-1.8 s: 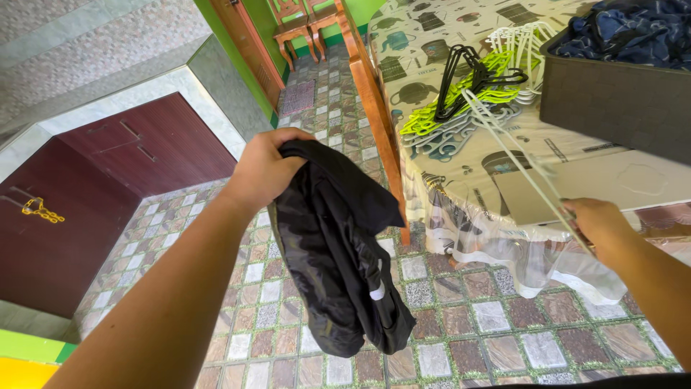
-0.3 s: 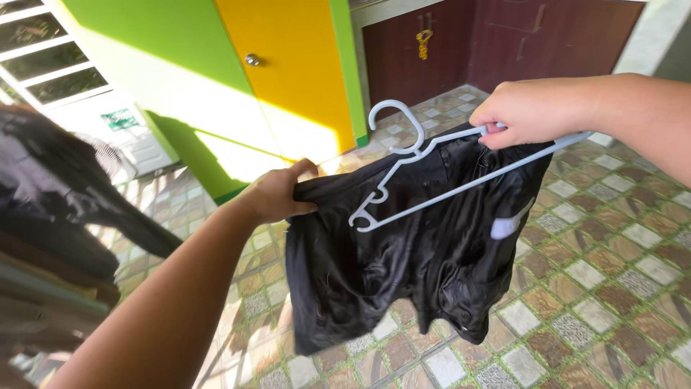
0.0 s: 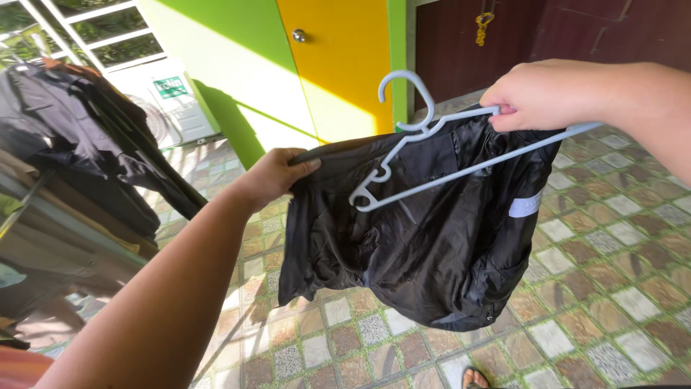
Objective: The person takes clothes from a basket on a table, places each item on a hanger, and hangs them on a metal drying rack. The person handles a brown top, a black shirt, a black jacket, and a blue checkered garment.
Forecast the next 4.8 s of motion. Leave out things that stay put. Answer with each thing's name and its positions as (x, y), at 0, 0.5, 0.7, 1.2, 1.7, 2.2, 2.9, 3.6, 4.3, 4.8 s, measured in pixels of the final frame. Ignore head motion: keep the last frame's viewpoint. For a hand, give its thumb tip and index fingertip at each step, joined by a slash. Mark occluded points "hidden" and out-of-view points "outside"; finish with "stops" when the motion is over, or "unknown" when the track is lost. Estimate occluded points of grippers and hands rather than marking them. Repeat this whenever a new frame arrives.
black jacket: (416, 232) (425, 201) (429, 190) (396, 168) (308, 176) (260, 142) (201, 126) (183, 114) (170, 98) (165, 90)
pale grey plastic hanger: (443, 151) (437, 93) (435, 99) (390, 79) (306, 82) (219, 77) (150, 64) (127, 59) (106, 44) (104, 33)
left hand: (321, 165)/(319, 164) (327, 136)/(334, 129) (317, 105)/(315, 94) (338, 113)/(304, 95) (262, 94)/(255, 83) (194, 104)/(185, 101) (128, 98)/(113, 88) (100, 86)/(98, 80) (80, 65)/(79, 58) (111, 64)/(84, 46)
right hand: (493, 129)/(511, 124) (489, 76)/(506, 79) (476, 81)/(490, 84) (417, 75)/(431, 75) (358, 135)/(356, 126) (278, 84)/(278, 83) (196, 73)/(189, 75) (177, 69)/(175, 69) (156, 55)/(155, 54) (144, 45)/(143, 45)

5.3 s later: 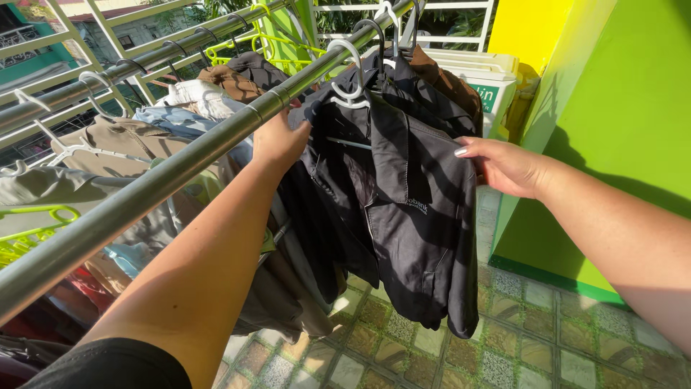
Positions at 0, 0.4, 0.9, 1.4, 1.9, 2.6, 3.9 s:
black jacket: (394, 200) (391, 205) (378, 206) (369, 213) (372, 203) (351, 197) (351, 197)
pale grey plastic hanger: (349, 108) (332, 105) (330, 109) (336, 113) (341, 105) (341, 105) hidden
left hand: (307, 123)/(299, 104) (365, 141)/(358, 114) (311, 147)/(273, 133) (303, 141)/(282, 124) (318, 179)/(297, 145) (419, 333)/(410, 325) unknown
right hand: (457, 149)/(446, 142) (441, 152)/(456, 143) (403, 128)/(412, 115) (394, 140)/(401, 134) (413, 134)/(419, 130) (491, 266)/(509, 232) unknown

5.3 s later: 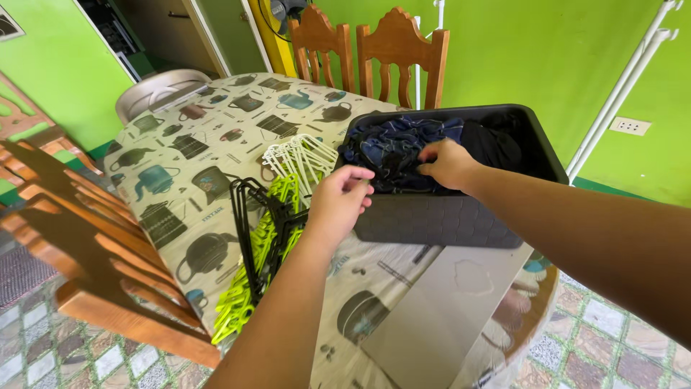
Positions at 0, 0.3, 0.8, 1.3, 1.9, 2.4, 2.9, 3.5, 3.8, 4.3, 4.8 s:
blue checkered garment: (399, 151) (426, 144) (368, 128) (283, 245) hidden hidden hidden outside outside outside outside
left hand: (368, 187)/(371, 179) (406, 167)/(376, 127) (340, 75)/(351, 77) (205, 260)/(228, 243) unknown
right hand: (421, 164)/(424, 154) (437, 88)/(431, 87) (412, 158)/(399, 124) (284, 133)/(265, 154) outside outside unknown

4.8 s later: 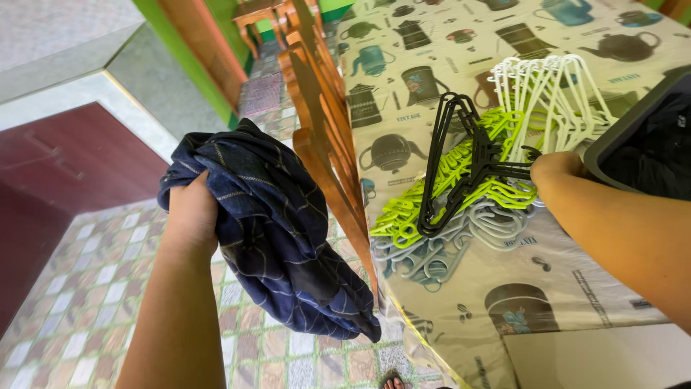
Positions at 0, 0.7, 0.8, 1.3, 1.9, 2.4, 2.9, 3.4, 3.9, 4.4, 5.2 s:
blue checkered garment: (275, 227) (260, 164) (258, 163) (219, 170) outside outside hidden hidden hidden outside hidden
white plastic hanger: hidden (592, 80) (588, 73) (550, 36) (240, 283) outside outside outside outside outside outside
left hand: (216, 164)/(220, 152) (234, 115)/(241, 104) (232, 115)/(238, 103) (159, 128)/(169, 110) outside unknown
right hand: (543, 157)/(553, 150) (565, 151)/(571, 136) (569, 145)/(576, 128) (528, 109)/(539, 92) (239, 308)/(241, 303) outside outside outside outside outside outside

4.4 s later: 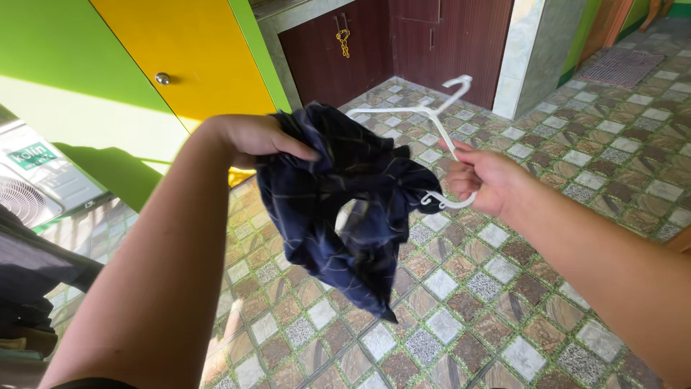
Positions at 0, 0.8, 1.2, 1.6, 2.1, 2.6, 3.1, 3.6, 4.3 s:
blue checkered garment: (340, 205) (313, 186) (303, 188) (309, 212) (361, 199) (387, 194) (372, 201) (366, 216) (360, 182)
white plastic hanger: (416, 135) (366, 145) (355, 117) (334, 32) (289, 49) (324, 52) (344, 53) (343, 62) (346, 14)
left hand: (313, 159)/(318, 155) (260, 84)/(276, 80) (254, 102)/(274, 94) (223, 242)/(243, 224) (274, 187)/(274, 191) (329, 79)/(322, 99) (345, 99)/(343, 113) (338, 103)/(335, 123) (323, 83)/(337, 100)
right hand: (444, 155)/(427, 146) (412, 146)/(393, 140) (385, 129)/(369, 126) (390, 19)/(370, 13) (379, 40)/(350, 37) (400, 56)/(385, 62) (412, 62)/(410, 69) (414, 67)/(405, 75) (427, 33)/(410, 38)

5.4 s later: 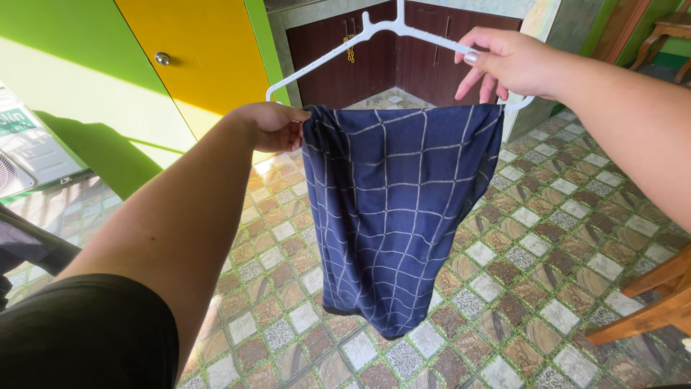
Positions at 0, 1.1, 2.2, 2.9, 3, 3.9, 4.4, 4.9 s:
blue checkered garment: (394, 205) (439, 181) (384, 213) (245, 176) (232, 166) (154, 139) (109, 153) (23, 150)
white plastic hanger: (389, 59) (422, 48) (306, 63) (165, 43) (145, 38) (18, 60) outside outside
left hand: (314, 114)/(305, 118) (304, 82)/(295, 84) (253, 134)/(234, 129) (70, 177)/(60, 158) (59, 179)/(46, 160) (41, 132)/(27, 133) (74, 175)/(68, 192) (12, 196)/(11, 213)
right hand: (473, 52)/(460, 60) (493, 51)/(479, 60) (379, 50)/(360, 57) (238, 33)/(219, 38) (215, 27)/(197, 32) (81, 38)/(66, 44) (44, 56)/(30, 60) outside

